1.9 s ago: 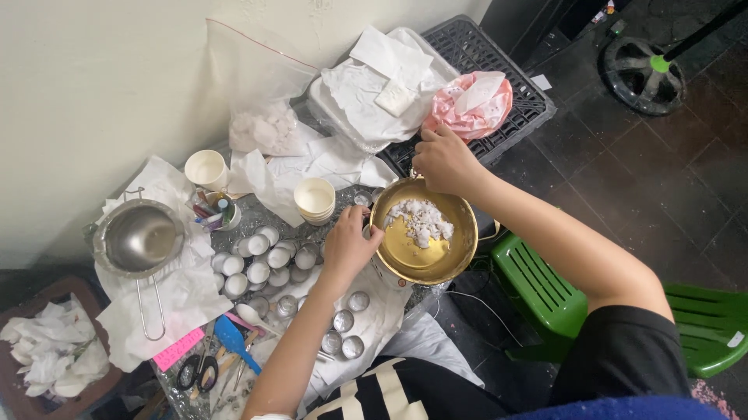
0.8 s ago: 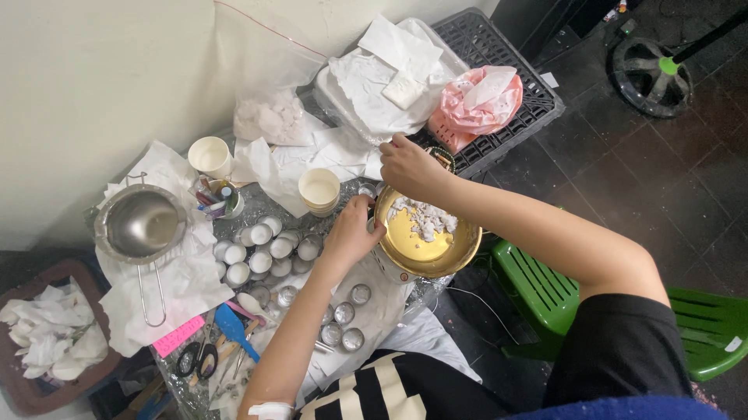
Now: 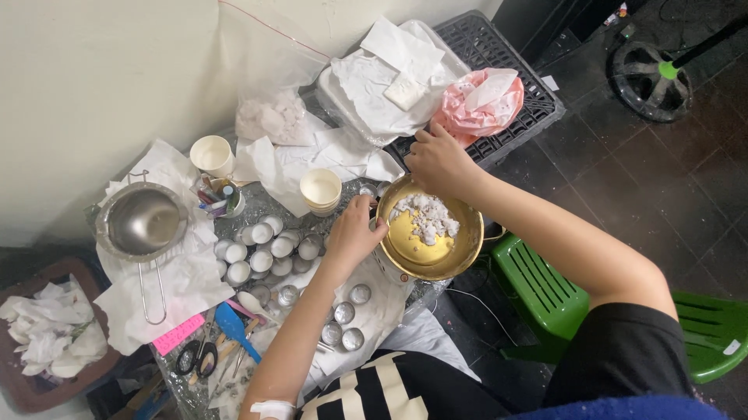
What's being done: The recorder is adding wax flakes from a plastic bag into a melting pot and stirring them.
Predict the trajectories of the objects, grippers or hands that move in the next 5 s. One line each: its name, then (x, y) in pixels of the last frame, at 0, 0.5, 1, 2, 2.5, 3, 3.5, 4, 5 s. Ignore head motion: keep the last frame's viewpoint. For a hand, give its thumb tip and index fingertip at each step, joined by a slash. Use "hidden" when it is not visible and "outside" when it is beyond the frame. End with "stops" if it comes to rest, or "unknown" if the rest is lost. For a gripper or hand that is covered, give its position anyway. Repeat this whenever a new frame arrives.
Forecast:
thin stirring stick: hidden (415, 185) (410, 183) (400, 178) (396, 183) (390, 187) (388, 195) (408, 203) hidden
left hand: (381, 220)/(372, 203) (380, 219)/(370, 204) (380, 220)/(370, 204) (380, 223)/(368, 208) (378, 222)/(366, 209) (378, 222)/(367, 208) (379, 222)/(367, 209) (390, 221)/(373, 195) (361, 206)/(360, 195)
right hand: (417, 177)/(424, 169) (420, 187)/(423, 178) (421, 190)/(428, 177) (407, 183)/(410, 181) (402, 187)/(409, 188) (397, 192)/(404, 193) (397, 197)/(404, 199) (417, 205)/(430, 208) (425, 172)/(426, 171)

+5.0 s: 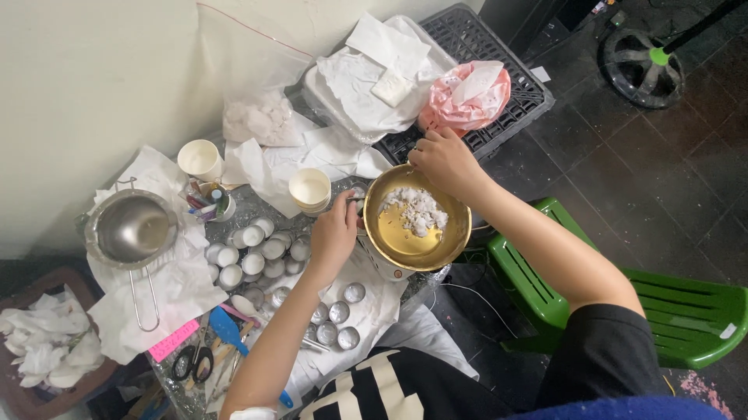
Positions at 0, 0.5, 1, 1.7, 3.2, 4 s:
left hand: (355, 204)/(353, 193) (355, 197)/(358, 193) (354, 196)/(358, 191) (356, 195)/(361, 190) (373, 263)/(345, 215) (369, 261)/(366, 245)
right hand: (419, 168)/(420, 167) (412, 161)/(414, 157) (396, 169)/(396, 167) (383, 188)/(375, 185) (446, 200)/(451, 196) (403, 175)/(401, 172)

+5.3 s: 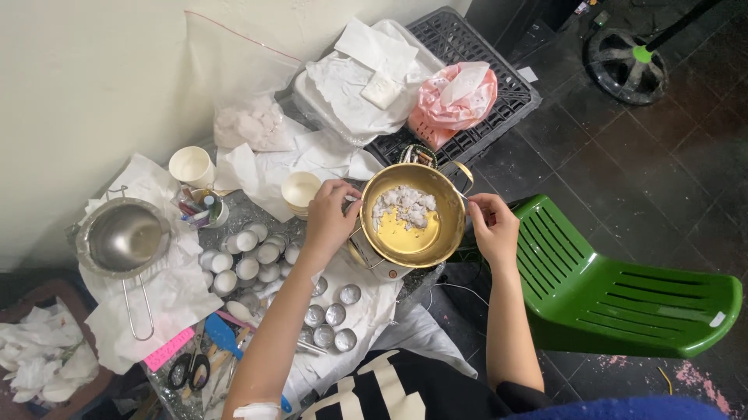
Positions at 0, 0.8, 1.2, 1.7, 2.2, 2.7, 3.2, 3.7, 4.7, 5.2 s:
thin stirring stick: (464, 197) (428, 228) (438, 230) hidden hidden hidden hidden hidden hidden hidden
left hand: (361, 203)/(357, 197) (413, 229)/(410, 226) (416, 239)/(408, 230) (395, 231)/(393, 226) (365, 242)/(365, 211) (360, 241)/(354, 218) (356, 240)/(351, 222) (356, 240)/(351, 222) (355, 238)/(351, 224) (351, 233)/(352, 231)
right hand: (473, 204)/(472, 201) (434, 232)/(437, 225) (447, 234)/(448, 226) (446, 220)/(447, 213) (459, 182)/(453, 174) (457, 179)/(455, 175) (455, 179)/(451, 174) (451, 173)/(453, 173) (449, 174)/(449, 171) (464, 197)/(463, 194)

